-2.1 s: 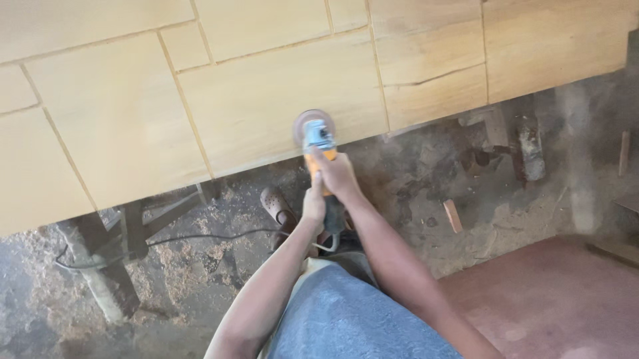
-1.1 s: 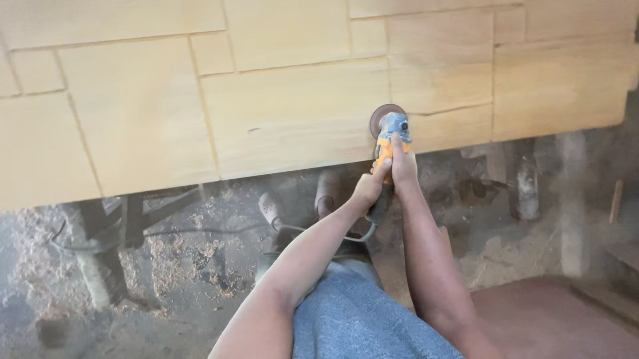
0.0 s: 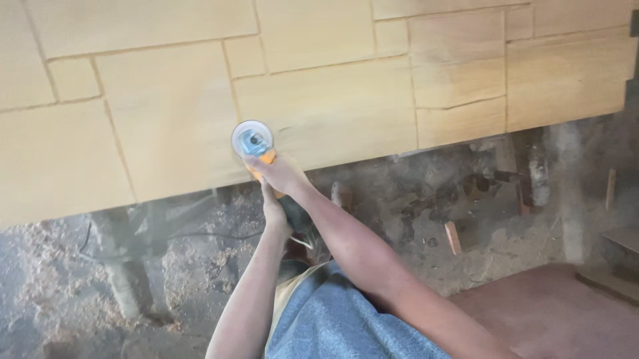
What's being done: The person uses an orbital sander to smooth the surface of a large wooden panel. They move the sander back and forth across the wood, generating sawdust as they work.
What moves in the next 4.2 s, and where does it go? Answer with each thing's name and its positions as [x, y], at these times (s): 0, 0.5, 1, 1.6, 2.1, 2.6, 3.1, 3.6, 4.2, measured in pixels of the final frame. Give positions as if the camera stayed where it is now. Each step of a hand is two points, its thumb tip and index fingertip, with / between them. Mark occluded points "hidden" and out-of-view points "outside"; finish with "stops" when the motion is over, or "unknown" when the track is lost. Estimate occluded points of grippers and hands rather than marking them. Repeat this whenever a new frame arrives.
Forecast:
orange and grey corded disc sander: [263, 162] [406, 135] [294, 137] [383, 150] [433, 159] [443, 163] [392, 168] [364, 176] [446, 171]
left hand: [262, 182]/[285, 179] [401, 148]/[403, 171] [298, 157]/[320, 150] [379, 169]/[395, 174] [427, 178]/[434, 188] [439, 181]/[440, 198] [387, 186]/[393, 200] [358, 194]/[374, 202] [439, 186]/[432, 200]
right hand: [250, 161]/[259, 171] [409, 125]/[395, 139] [282, 136]/[290, 140] [375, 156]/[378, 148] [425, 164]/[426, 162] [431, 167]/[432, 164] [377, 175]/[380, 174] [348, 186]/[353, 181] [434, 173]/[434, 172]

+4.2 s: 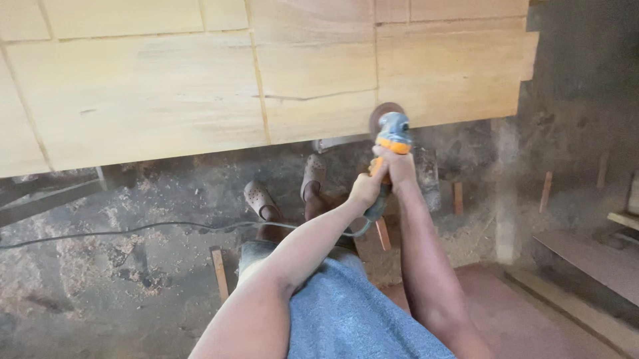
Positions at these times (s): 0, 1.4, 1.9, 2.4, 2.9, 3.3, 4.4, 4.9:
orange and grey corded disc sander: [390, 149] [407, 122] [367, 116] [323, 116] [278, 137] [393, 139] [308, 135] [328, 140]
left hand: [384, 164]/[379, 182] [401, 140]/[401, 162] [362, 134]/[369, 152] [317, 135]/[330, 151] [283, 161]/[303, 160] [388, 157]/[387, 179] [304, 156]/[316, 157] [331, 162]/[339, 161]
right hand: [376, 148]/[378, 148] [394, 123]/[396, 122] [351, 121]/[355, 121] [305, 120]/[310, 121] [269, 152]/[280, 144] [379, 139]/[381, 138] [289, 140]/[296, 134] [315, 149]/[322, 146]

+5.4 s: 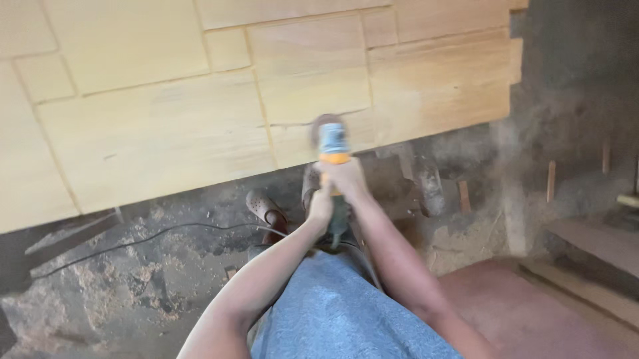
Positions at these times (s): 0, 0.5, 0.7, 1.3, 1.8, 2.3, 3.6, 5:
orange and grey corded disc sander: [334, 159] [384, 168] [373, 173] [281, 160] [345, 125] [359, 118] [316, 147] [343, 95]
left hand: [329, 179]/[344, 195] [374, 187]/[374, 199] [364, 187]/[366, 201] [286, 181]/[305, 177] [342, 144]/[355, 160] [353, 135]/[359, 157] [318, 168]/[332, 168] [340, 113]/[351, 138]
right hand: [317, 164]/[323, 163] [368, 171]/[371, 168] [356, 173]/[360, 172] [271, 177]/[283, 167] [330, 131]/[332, 126] [344, 120]/[347, 120] [303, 157]/[308, 150] [325, 96]/[330, 98]

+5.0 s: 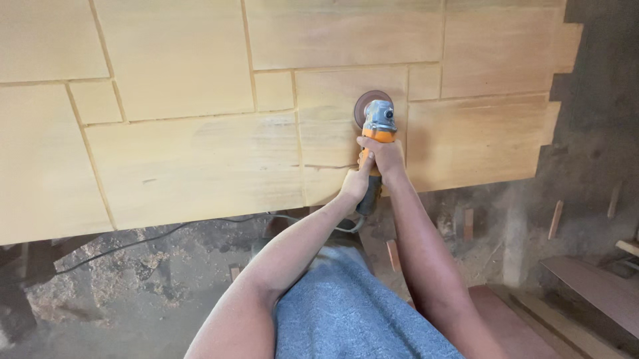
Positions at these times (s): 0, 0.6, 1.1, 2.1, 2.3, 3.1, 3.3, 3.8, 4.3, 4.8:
orange and grey corded disc sander: [376, 139] [328, 134] [330, 150] [376, 141] [425, 133] [350, 119] [329, 119] [315, 133] [409, 129] [389, 121]
left hand: [371, 155]/[379, 178] [321, 153]/[341, 168] [328, 170]/[347, 173] [375, 158]/[392, 166] [415, 149]/[415, 174] [342, 140]/[357, 162] [322, 141]/[342, 163] [315, 157]/[334, 152] [401, 148]/[409, 165] [380, 137]/[389, 163]
right hand: [360, 140]/[365, 141] [311, 140]/[316, 138] [316, 162]/[324, 155] [362, 149]/[368, 143] [410, 134]/[412, 135] [331, 125]/[336, 128] [310, 126]/[316, 128] [306, 151]/[318, 142] [397, 133]/[399, 133] [371, 123]/[375, 126]

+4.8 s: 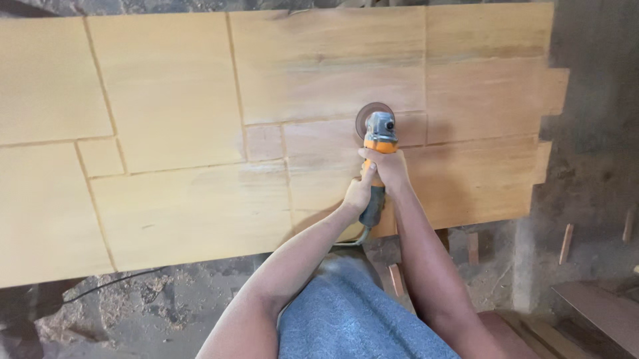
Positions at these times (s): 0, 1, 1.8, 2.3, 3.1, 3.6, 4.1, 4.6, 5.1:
orange and grey corded disc sander: [379, 149] [347, 160] [365, 164] [316, 156] [402, 173] [350, 144] [273, 149] [286, 148] [309, 158]
left hand: [372, 164]/[382, 188] [344, 177]/[366, 189] [356, 183]/[365, 203] [308, 173]/[328, 194] [389, 190]/[388, 210] [341, 166]/[356, 191] [275, 173]/[303, 182] [281, 169]/[305, 185] [306, 180]/[327, 198]
right hand: [361, 152]/[365, 154] [330, 169]/[337, 162] [347, 169]/[350, 170] [297, 162]/[303, 161] [385, 172]/[386, 173] [332, 151]/[336, 152] [254, 161]/[266, 150] [266, 158]/[275, 157] [289, 166]/[295, 163]

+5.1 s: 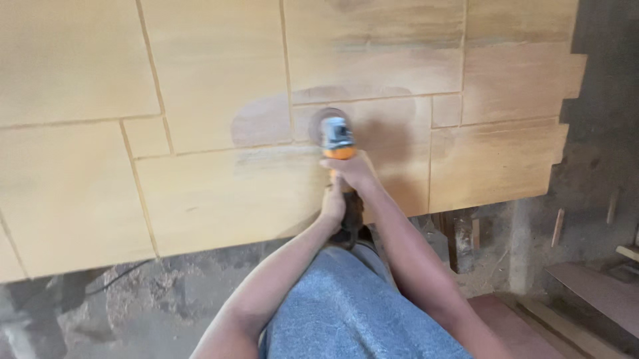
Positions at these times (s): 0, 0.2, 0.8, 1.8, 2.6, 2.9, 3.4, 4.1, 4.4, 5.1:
orange and grey corded disc sander: [340, 155] [353, 145] [306, 149] [421, 117] [353, 124] [331, 127] [320, 142] [439, 135] [406, 132] [341, 139]
left hand: [336, 176]/[356, 193] [343, 160]/[359, 184] [311, 171]/[329, 162] [412, 133]/[420, 159] [344, 142]/[361, 164] [323, 149]/[348, 167] [322, 169]/[342, 160] [432, 151]/[438, 174] [398, 148]/[409, 170] [336, 158]/[356, 175]
right hand: [323, 163]/[327, 159] [336, 149]/[341, 148] [304, 165]/[311, 138] [404, 120]/[406, 119] [332, 129]/[338, 130] [314, 136]/[321, 136] [313, 158]/[319, 132] [427, 137]/[429, 135] [389, 136]/[392, 137] [323, 145]/[329, 142]

